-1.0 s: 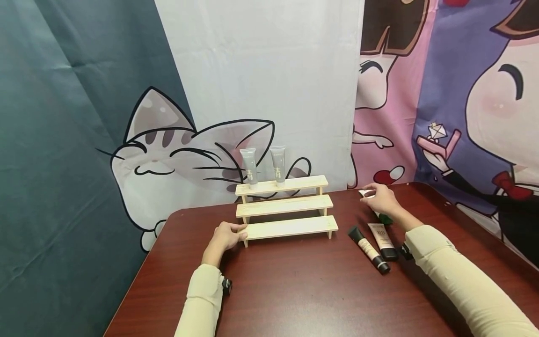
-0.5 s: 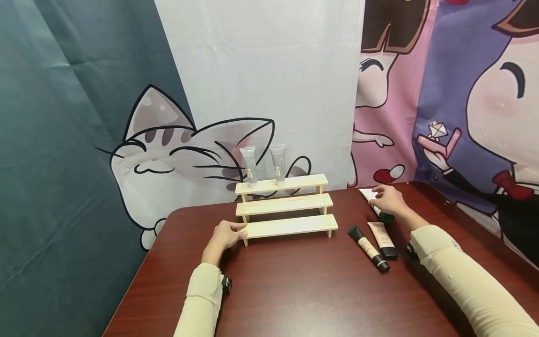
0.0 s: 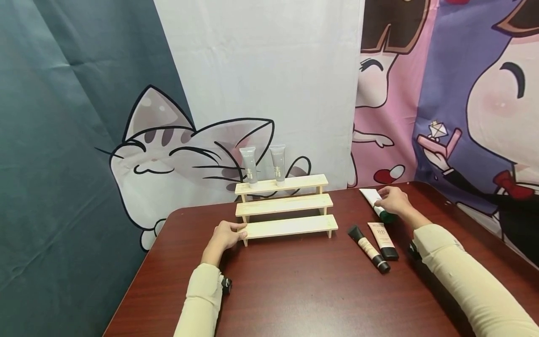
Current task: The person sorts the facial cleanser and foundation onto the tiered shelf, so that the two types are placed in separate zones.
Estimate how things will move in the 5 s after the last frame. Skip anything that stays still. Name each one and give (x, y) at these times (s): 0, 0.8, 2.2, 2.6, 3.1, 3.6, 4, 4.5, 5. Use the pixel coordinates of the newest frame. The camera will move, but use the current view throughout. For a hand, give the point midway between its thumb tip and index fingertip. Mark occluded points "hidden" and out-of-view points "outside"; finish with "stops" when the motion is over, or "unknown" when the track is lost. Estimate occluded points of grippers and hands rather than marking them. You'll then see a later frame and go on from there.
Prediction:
white cleanser tube with green cap: (376, 204) (375, 204) (371, 203) (366, 198) (357, 191) (348, 186) (346, 182) (340, 177) (335, 175)
right hand: (378, 199) (378, 203) (369, 202) (364, 196) (355, 189) (347, 186) (344, 181) (339, 178) (334, 175)

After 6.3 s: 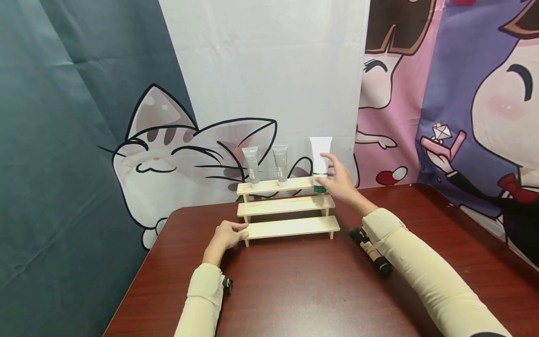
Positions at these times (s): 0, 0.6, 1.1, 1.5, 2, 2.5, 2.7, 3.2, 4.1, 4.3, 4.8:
right hand: (318, 166) (313, 162) (314, 160) (315, 159) (314, 160) (314, 161) (314, 162) (317, 167) (331, 188) (334, 194) (341, 207)

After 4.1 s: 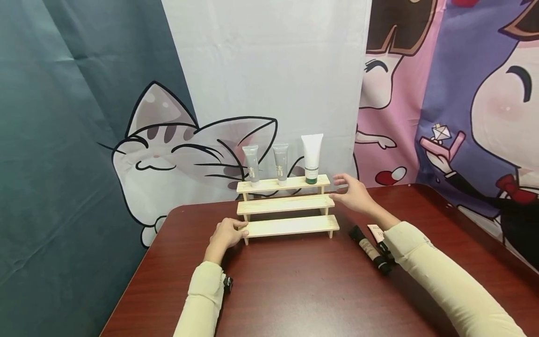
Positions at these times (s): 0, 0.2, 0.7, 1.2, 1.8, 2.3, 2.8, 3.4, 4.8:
slim black and beige foundation tube: (369, 249) (369, 249) (369, 249) (369, 249) (369, 249) (369, 250) (368, 251) (362, 245) (334, 226)
right hand: (331, 187) (334, 193) (341, 206) (347, 222) (355, 233) (355, 241) (355, 241) (348, 233) (326, 216)

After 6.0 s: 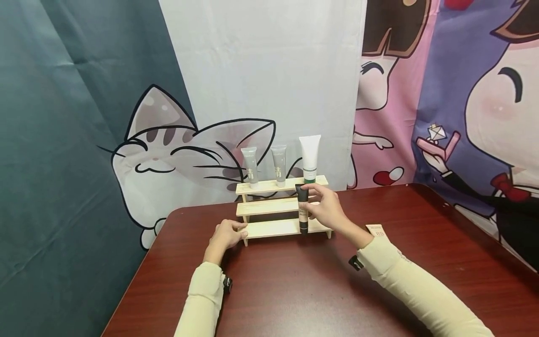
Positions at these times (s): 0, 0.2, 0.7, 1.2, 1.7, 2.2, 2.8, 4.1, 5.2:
slim black and beige foundation tube: (303, 209) (298, 207) (291, 202) (283, 194) (277, 191) (274, 189) stops
right hand: (300, 197) (296, 196) (288, 190) (280, 184) (273, 181) (272, 177) (270, 176) (274, 183) (298, 199)

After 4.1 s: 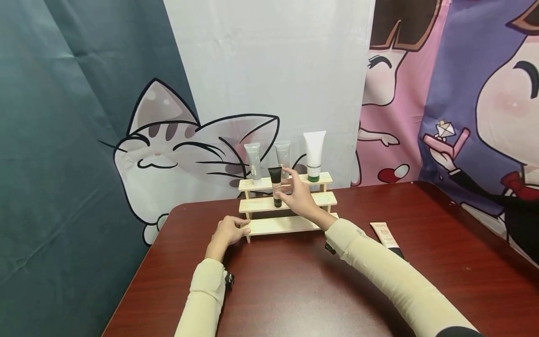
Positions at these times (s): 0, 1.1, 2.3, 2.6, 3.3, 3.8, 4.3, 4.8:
right hand: (278, 180) (302, 196) (331, 213) (340, 220) (371, 229) (382, 232) (381, 235) (378, 235)

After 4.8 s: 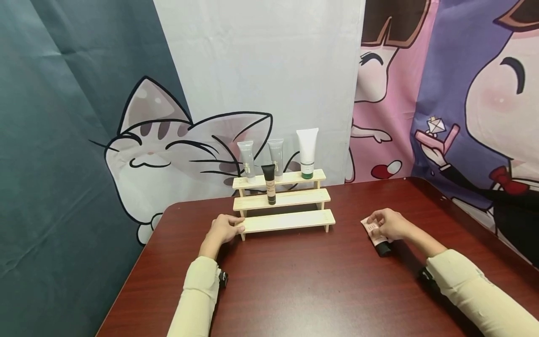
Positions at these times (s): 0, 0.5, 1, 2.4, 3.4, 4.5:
wide peach foundation tube with black cap: (376, 235) (367, 232) (356, 224) (325, 203) (312, 189) (301, 181)
right hand: (370, 231) (361, 226) (351, 216) (324, 194) (314, 179) (307, 174)

